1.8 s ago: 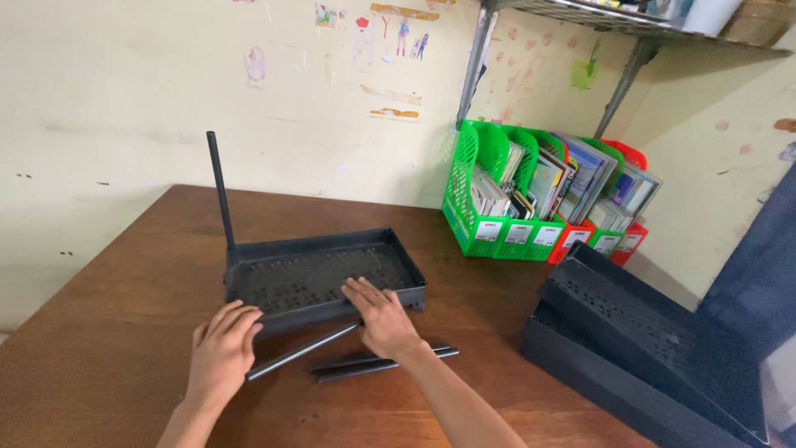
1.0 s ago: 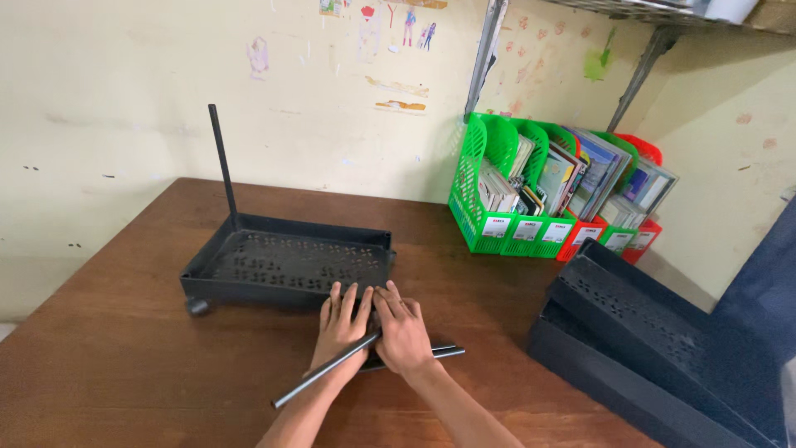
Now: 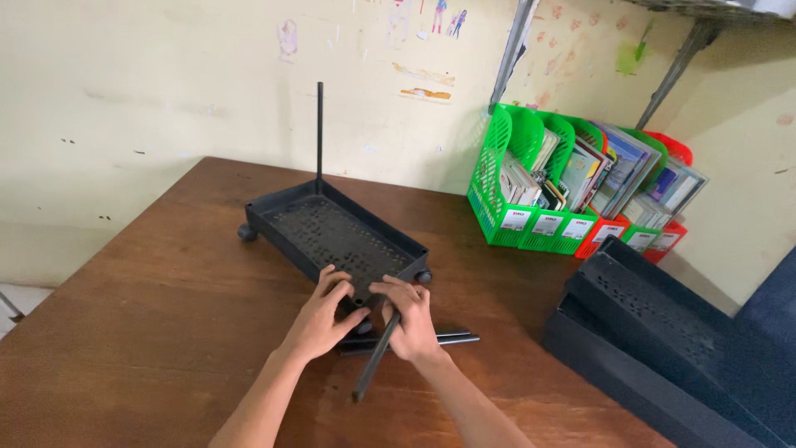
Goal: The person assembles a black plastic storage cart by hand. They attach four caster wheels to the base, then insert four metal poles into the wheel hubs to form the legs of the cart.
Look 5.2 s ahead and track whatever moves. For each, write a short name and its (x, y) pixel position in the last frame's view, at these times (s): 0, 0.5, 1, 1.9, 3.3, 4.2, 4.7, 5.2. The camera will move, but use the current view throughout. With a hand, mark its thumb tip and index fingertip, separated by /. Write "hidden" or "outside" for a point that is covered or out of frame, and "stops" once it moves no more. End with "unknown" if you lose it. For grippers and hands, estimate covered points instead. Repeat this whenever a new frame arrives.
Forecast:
black metal pole: (379, 351) (382, 212) (400, 240) (378, 238) (391, 231) (384, 230) (380, 230) (364, 228)
left hand: (364, 313)/(351, 292) (364, 309)/(353, 293) (367, 311)/(353, 294) (371, 311)/(365, 297) (382, 309)/(371, 290) (383, 302)/(368, 285) (374, 303)/(370, 284) (367, 295)/(356, 278)
right hand: (389, 306)/(373, 281) (368, 253)/(356, 249) (377, 235)/(387, 273) (352, 254)/(371, 278) (383, 199)/(381, 239) (367, 211)/(379, 246) (371, 203)/(367, 242) (346, 219)/(356, 244)

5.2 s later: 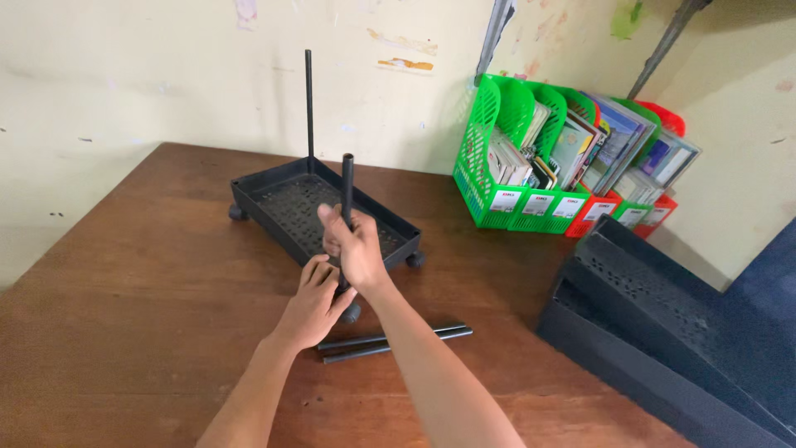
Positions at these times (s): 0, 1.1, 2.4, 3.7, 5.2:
black wheeled cart base tray: (318, 218) (312, 227) (336, 246) (331, 231) (327, 234)
black metal pole: (346, 221) (191, 163) (241, 141) (354, 114) (392, 128)
left hand: (353, 292)/(340, 274) (319, 306)/(298, 265) (263, 309)/(235, 251) (302, 279)/(277, 257) (304, 316)/(287, 286)
right hand: (325, 213)/(337, 240) (328, 318)/(308, 278) (434, 260)/(436, 246) (389, 280)/(393, 248) (385, 321)/(395, 278)

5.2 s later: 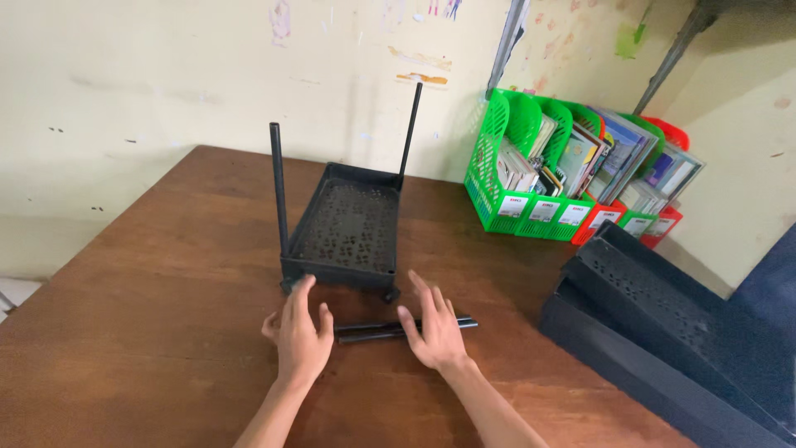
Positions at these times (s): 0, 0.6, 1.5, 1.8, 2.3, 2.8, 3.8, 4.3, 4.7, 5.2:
black wheeled cart base tray: (348, 228) (348, 228) (348, 228) (348, 228) (344, 223) (337, 218) (311, 227) (331, 218) (310, 224) (346, 218)
black metal pole: (409, 131) (409, 131) (409, 131) (409, 131) (415, 129) (445, 153) (412, 212) (347, 215) (277, 203) (261, 181)
black metal pole: (400, 332) (404, 328) (377, 308) (404, 284) (363, 298) (333, 284) (373, 273) (337, 302) (346, 275) (343, 294)
left hand: (326, 301)/(312, 272) (359, 345)/(354, 332) (348, 306)/(328, 276) (380, 277)/(358, 243) (385, 280)/(378, 257) (307, 278)/(314, 258) (391, 303)/(393, 262) (352, 279)/(333, 259) (292, 266)/(282, 236) (282, 255)/(264, 228)
right hand: (402, 308)/(413, 268) (414, 338)/(410, 320) (422, 333)/(409, 313) (430, 316)/(434, 298) (403, 292)/(387, 251) (381, 291)/(366, 241) (407, 291)/(411, 253) (386, 305)/(362, 268) (394, 290)/(373, 248) (383, 298)/(362, 264)

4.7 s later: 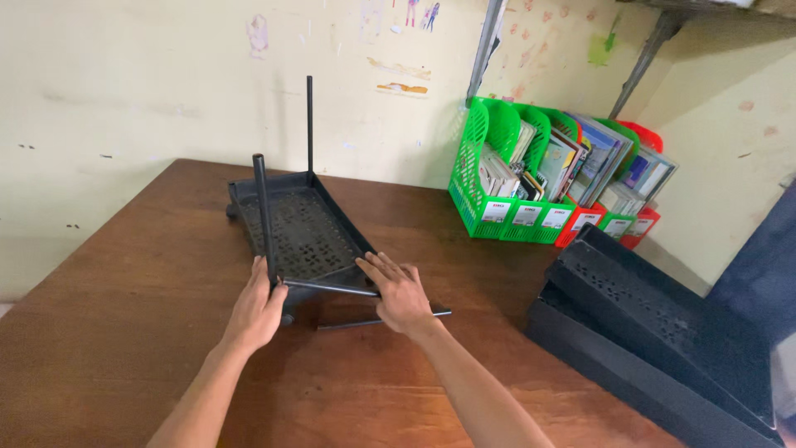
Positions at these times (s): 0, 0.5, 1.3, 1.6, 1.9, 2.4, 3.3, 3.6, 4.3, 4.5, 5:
black wheeled cart base tray: (298, 239) (332, 232) (331, 235) (331, 238) (336, 233) (332, 235) (330, 230) (332, 233) (326, 232) stops
black metal pole: (265, 219) (248, 199) (248, 196) (249, 201) (254, 197) (253, 200) (252, 201) (252, 201) (244, 199) (250, 200) (250, 202)
black metal pole: (336, 287) (332, 307) (399, 196) (392, 222) (385, 221) (378, 221) stops
left hand: (282, 280)/(272, 252) (272, 271)/(253, 244) (363, 296)/(358, 279) (372, 303)/(359, 293) (370, 299)/(365, 289) (370, 299)/(363, 293) (361, 299)/(360, 292) (367, 299)/(364, 293) stops
right hand: (385, 300)/(362, 260) (373, 309)/(351, 276) (383, 208)/(382, 229) (365, 228)/(380, 258) (361, 236)/(374, 261) (355, 240)/(373, 260) (363, 234)/(364, 263) (355, 240)/(371, 263) (353, 236)/(367, 258) (357, 206)/(380, 232) (368, 196)/(366, 235)

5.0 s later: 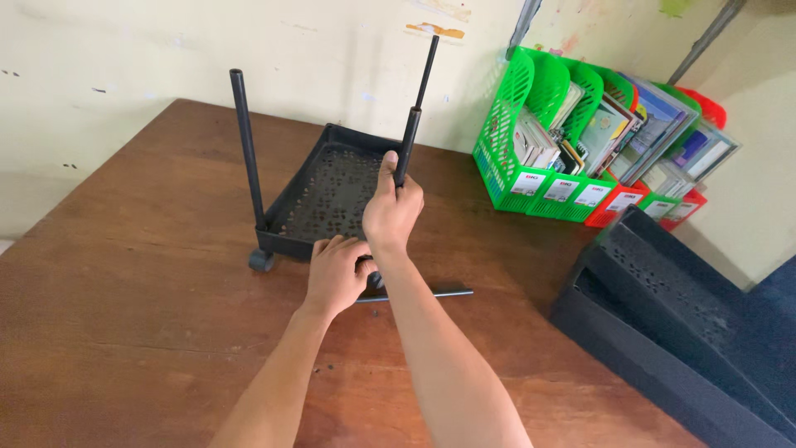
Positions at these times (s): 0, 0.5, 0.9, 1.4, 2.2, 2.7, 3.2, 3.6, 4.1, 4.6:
black wheeled cart base tray: (336, 197) (339, 197) (342, 195) (339, 194) (335, 193) (361, 197) (366, 198) (351, 210) (338, 198) (338, 197)
black metal pole: (249, 149) (253, 152) (257, 149) (255, 149) (250, 149) (265, 131) (259, 104) (266, 81) (297, 74) (306, 71)
black metal pole: (399, 180) (404, 185) (407, 179) (402, 184) (397, 182) (383, 186) (308, 170) (227, 142) (217, 109) (222, 101)
left hand: (379, 261)/(370, 258) (384, 267)/(373, 263) (384, 262)/(374, 261) (387, 265)/(375, 261) (382, 262)/(371, 257) (376, 263)/(366, 251) (317, 239)/(305, 217) (249, 222)/(238, 209) (360, 278)/(363, 224) (416, 272)/(396, 230)
right hand: (388, 152)/(382, 197) (402, 174)/(407, 206) (413, 169)/(395, 207) (426, 164)/(404, 208) (421, 158)/(399, 204) (396, 186)/(368, 220) (359, 242)/(356, 229) (409, 250)/(418, 240) (378, 264)/(380, 228) (445, 277)/(441, 239)

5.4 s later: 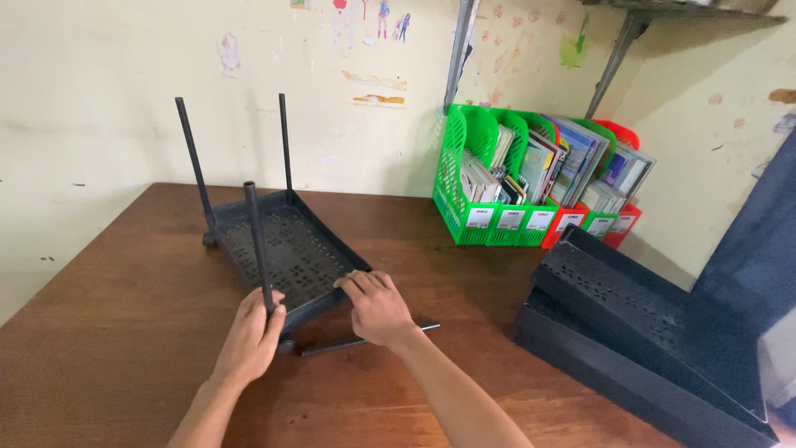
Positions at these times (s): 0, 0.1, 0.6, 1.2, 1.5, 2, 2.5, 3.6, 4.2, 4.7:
black wheeled cart base tray: (286, 258) (285, 254) (294, 248) (310, 250) (314, 261) (314, 258) (304, 264) (305, 260) (303, 254) (302, 253)
black metal pole: (286, 146) (290, 140) (350, 146) (394, 160) (407, 177) (374, 168) stops
black metal pole: (195, 159) (195, 151) (266, 136) (318, 139) (334, 149) (283, 149) stops
black metal pole: (369, 340) (369, 340) (369, 340) (369, 340) (369, 340) (362, 339) (361, 245) (317, 251) stops
left hand: (280, 307)/(277, 294) (268, 306)/(266, 292) (298, 333)/(310, 285) (303, 306)/(281, 296) (292, 320)/(262, 303) (302, 326)/(287, 309) (316, 333)/(307, 314) (333, 328)/(317, 318) stops
right hand: (361, 305)/(342, 280) (358, 303)/(340, 280) (333, 324)/(320, 290) (321, 317)/(308, 288) (366, 303)/(342, 268) (346, 348)/(345, 336) (347, 234)/(357, 245) (311, 227)/(315, 262) (307, 233)/(312, 263) (297, 240)/(321, 266)

